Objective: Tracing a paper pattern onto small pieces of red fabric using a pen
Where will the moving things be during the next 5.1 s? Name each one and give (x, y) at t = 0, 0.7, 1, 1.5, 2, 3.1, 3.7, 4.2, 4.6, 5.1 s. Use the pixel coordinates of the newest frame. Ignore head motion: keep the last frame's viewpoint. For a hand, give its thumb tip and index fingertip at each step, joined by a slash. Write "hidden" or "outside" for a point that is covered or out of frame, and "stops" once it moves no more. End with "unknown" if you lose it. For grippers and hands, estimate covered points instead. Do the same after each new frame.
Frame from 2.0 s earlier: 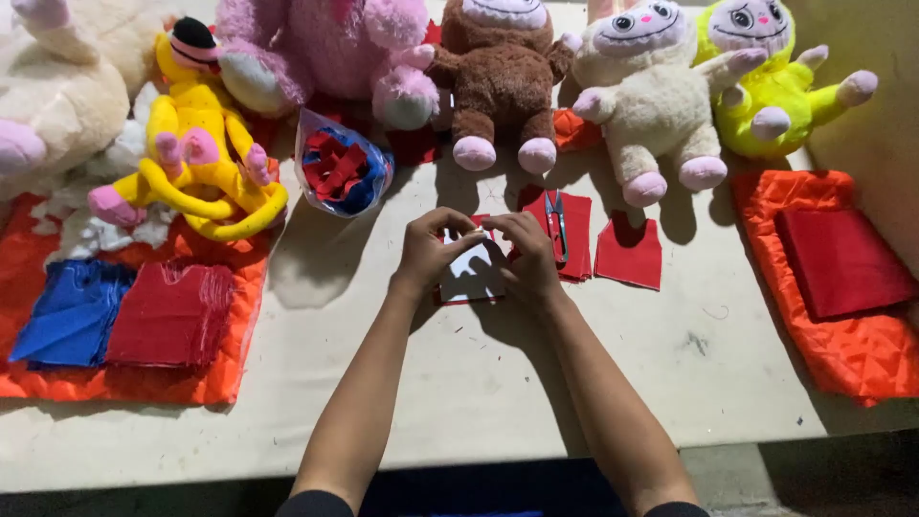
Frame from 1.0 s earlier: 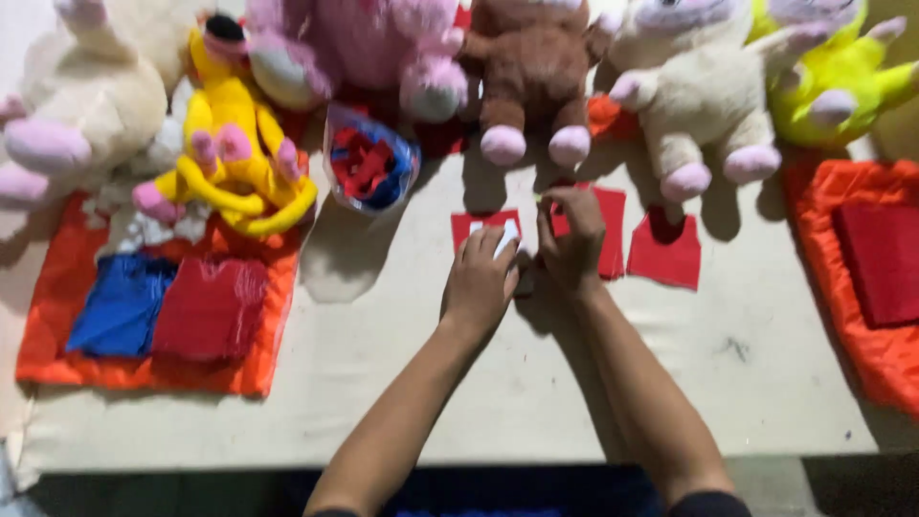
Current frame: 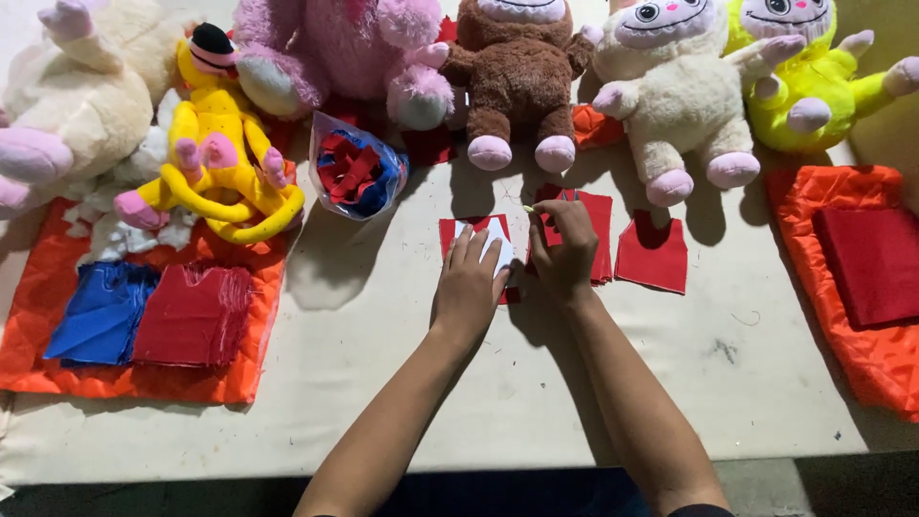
white paper pattern: (488, 248) (485, 251) (485, 252) (481, 250) (483, 249) (480, 247) (470, 243) (484, 246) (484, 245) (472, 240)
small yellow marking chalk: (528, 210) (533, 208) (535, 207) (518, 223) (517, 229) (510, 236) (499, 213) (529, 218) (525, 232) (499, 205)
left hand: (506, 272)/(497, 243) (510, 268)/(500, 239) (510, 268)/(500, 240) (508, 267)/(501, 239) (510, 267)/(501, 238) (507, 268)/(502, 240) (492, 276)/(498, 249) (511, 267)/(501, 239) (511, 269)/(502, 243) (495, 278)/(497, 270)
right hand: (536, 212)/(535, 209) (538, 213)/(539, 210) (541, 213)/(540, 209) (522, 227)/(520, 219) (519, 233)/(518, 222) (516, 242)/(514, 235) (500, 218)/(501, 212) (534, 218)/(530, 207) (529, 234)/(525, 220) (509, 206)/(504, 199)

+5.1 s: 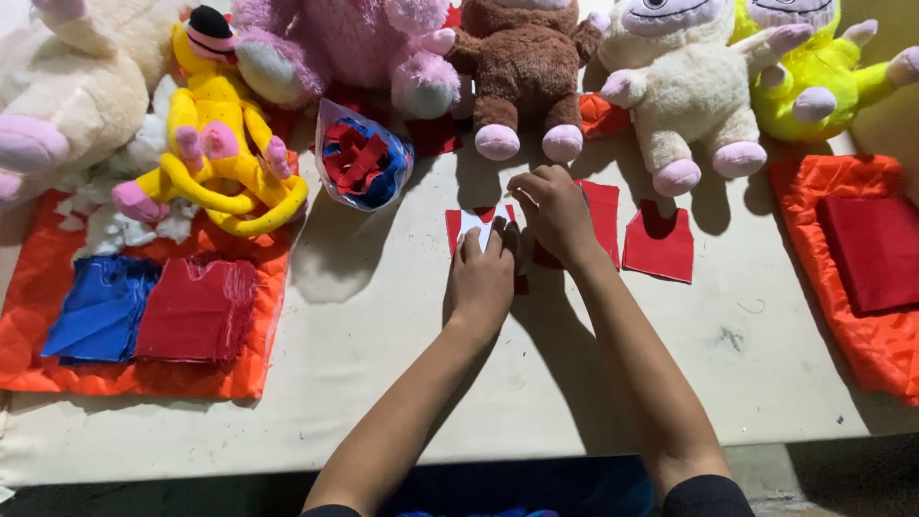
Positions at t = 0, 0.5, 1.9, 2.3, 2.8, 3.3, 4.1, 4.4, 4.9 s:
left hand: (504, 267)/(505, 260) (502, 271)/(500, 277) (504, 274)/(498, 265) (514, 270)/(499, 259) (519, 267)/(499, 228) (521, 261)/(512, 239) (494, 283)/(476, 228) (488, 284)/(470, 234) (516, 287)/(484, 210)
right hand: (518, 195)/(513, 187) (506, 201)/(507, 203) (507, 202)/(507, 214) (502, 204)/(503, 220) (492, 207)/(493, 204) (496, 210)/(500, 216) (499, 205)/(496, 205) (490, 213)/(491, 214) (482, 200)/(480, 203)

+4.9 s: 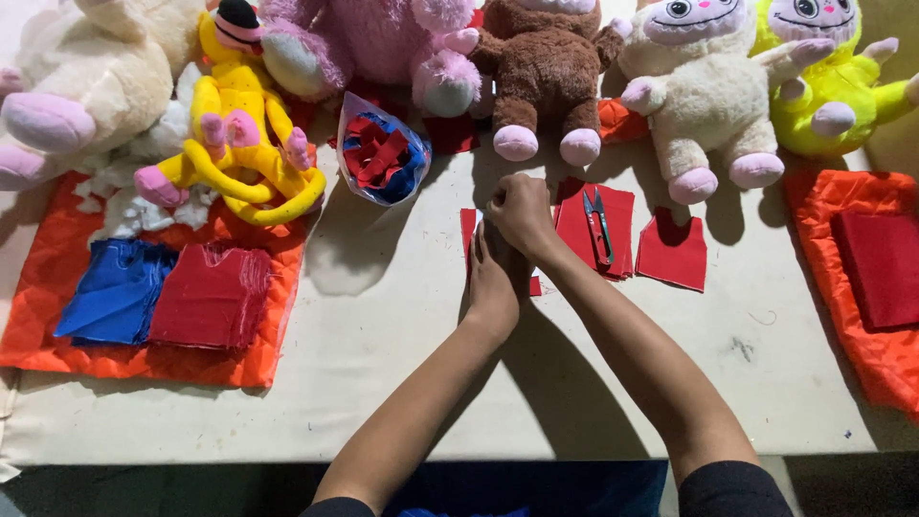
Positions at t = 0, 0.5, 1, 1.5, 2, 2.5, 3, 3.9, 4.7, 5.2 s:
white paper pattern: (498, 233) (502, 232) (510, 241) (519, 253) (510, 256) (518, 246) (519, 253) (510, 258) (508, 240) (499, 239)
small yellow marking chalk: hidden (539, 194) (554, 275) (539, 276) (521, 278) hidden hidden (544, 275) (583, 239) (565, 227)
left hand: (529, 289)/(501, 212) (519, 266)/(527, 235) (516, 263)/(520, 241) (507, 253)/(512, 251) (487, 253)/(509, 247) (479, 261)/(510, 248) (482, 256)/(510, 245) (475, 263)/(508, 247) (509, 264)/(513, 257) (527, 287)/(519, 257)
right hand: (497, 201)/(495, 205) (544, 190)/(543, 179) (565, 274)/(557, 271) (546, 278)/(542, 273) (526, 280)/(522, 275) (493, 283)/(490, 279) (469, 282)/(469, 288) (549, 275)/(546, 275) (593, 235)/(590, 231) (577, 222)/(572, 218)

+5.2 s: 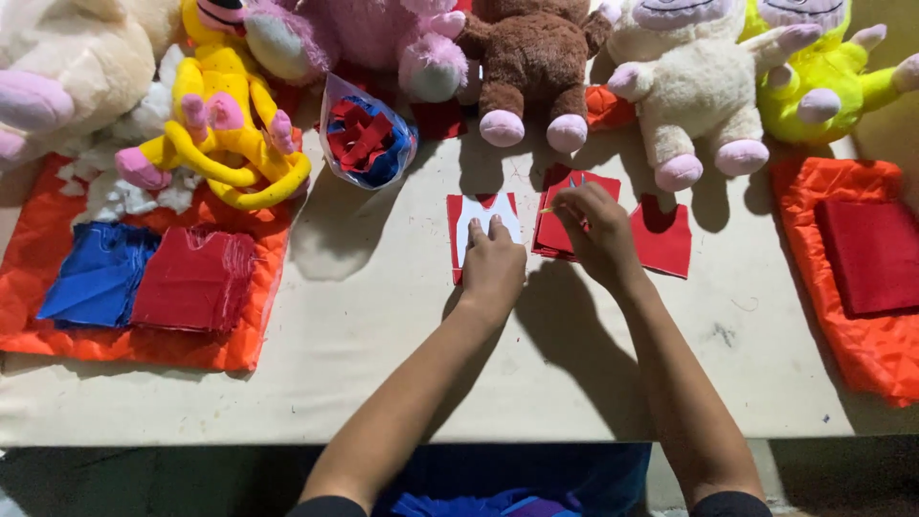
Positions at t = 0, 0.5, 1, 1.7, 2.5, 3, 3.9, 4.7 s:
white paper pattern: (484, 225) (458, 250) (489, 206) (488, 211) (493, 204) (458, 243) (460, 243) (468, 228)
small yellow marking chalk: (546, 211) (495, 241) (452, 267) hidden hidden hidden hidden hidden
left hand: (512, 273)/(503, 244) (512, 258)/(504, 259) (493, 264)/(498, 272) (502, 266)/(502, 270) (508, 274)/(502, 272) (512, 270)/(498, 256) (512, 278)/(497, 248) (501, 276)/(492, 274)
right hand: (558, 207)/(553, 203) (462, 233)/(447, 227) (460, 267)/(449, 269) (466, 252)/(452, 255) (454, 228)/(437, 229) (456, 217)/(461, 222) (458, 214)/(454, 227) (471, 184)/(473, 187)

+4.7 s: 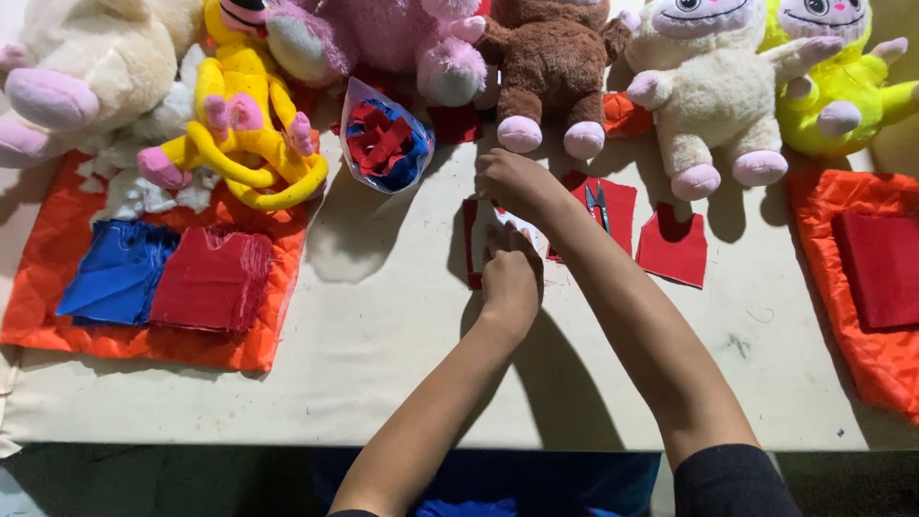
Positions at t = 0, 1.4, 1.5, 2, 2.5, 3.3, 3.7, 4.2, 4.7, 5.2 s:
white paper pattern: (491, 237) (446, 220) stops
small yellow marking chalk: hidden (524, 208) (492, 199) (447, 214) (406, 228) stops
rectangular red fabric piece: (497, 244) (497, 244) (497, 244) (497, 244) (503, 246) (507, 242) (512, 239) (497, 227) (493, 224) (500, 227)
thread snips: (597, 213) (597, 213) (597, 213) (596, 209) (610, 214) (569, 216) (563, 225) (554, 222) (546, 229) (544, 235)
left hand: (516, 284)/(507, 282) (522, 210)/(523, 201) (486, 199)/(489, 191) (413, 212)/(413, 212) (496, 223)/(465, 202) (506, 211)/(487, 188) (517, 218)/(520, 185) (515, 219)/(514, 199) (515, 219)/(507, 188) (527, 227)/(520, 190)
right hand: (489, 192)/(491, 194) (546, 221)/(542, 217) (580, 206)/(575, 206) (574, 219)/(594, 203) (606, 226)/(616, 214) (555, 213)/(559, 206) (541, 220)/(550, 218) (567, 198)/(541, 216) (550, 207)/(539, 240) (545, 212)/(533, 239)

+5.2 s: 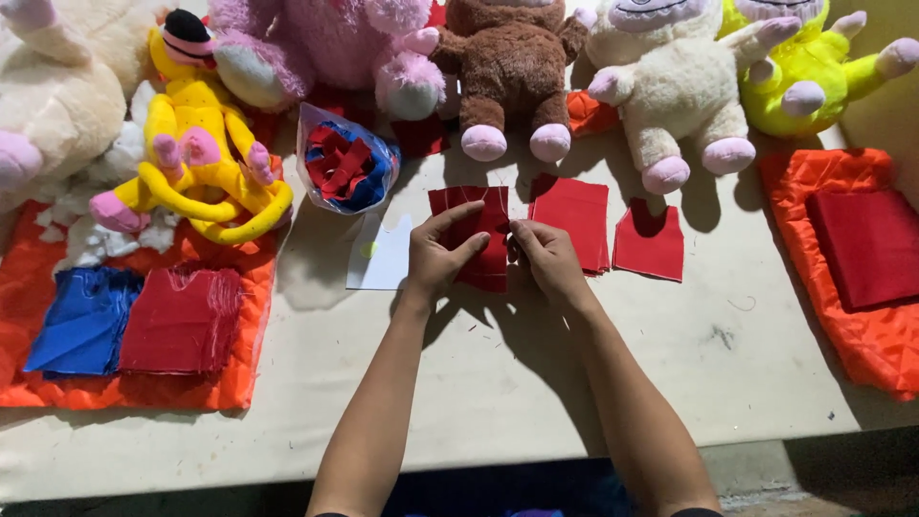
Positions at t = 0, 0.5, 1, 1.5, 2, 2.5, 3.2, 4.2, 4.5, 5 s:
rectangular red fabric piece: (470, 237) (470, 238) (471, 239) (473, 241) (475, 242) (482, 244) (488, 247) (467, 237) (478, 242) (467, 242)
left hand: (494, 236)/(484, 198) (496, 236)/(486, 198) (498, 239)/(486, 200) (500, 244)/(488, 203) (501, 247)/(489, 204) (506, 247)/(494, 204) (510, 252)/(499, 209) (489, 242)/(477, 200) (506, 250)/(504, 214) (478, 227)/(479, 222)
right hand: (512, 218)/(503, 247) (516, 222)/(502, 240) (515, 223)/(504, 243) (516, 221)/(509, 245) (517, 218)/(516, 252) (518, 209)/(505, 234) (526, 210)/(512, 236) (533, 210)/(516, 227) (507, 230)/(501, 259) (500, 234)/(492, 242)

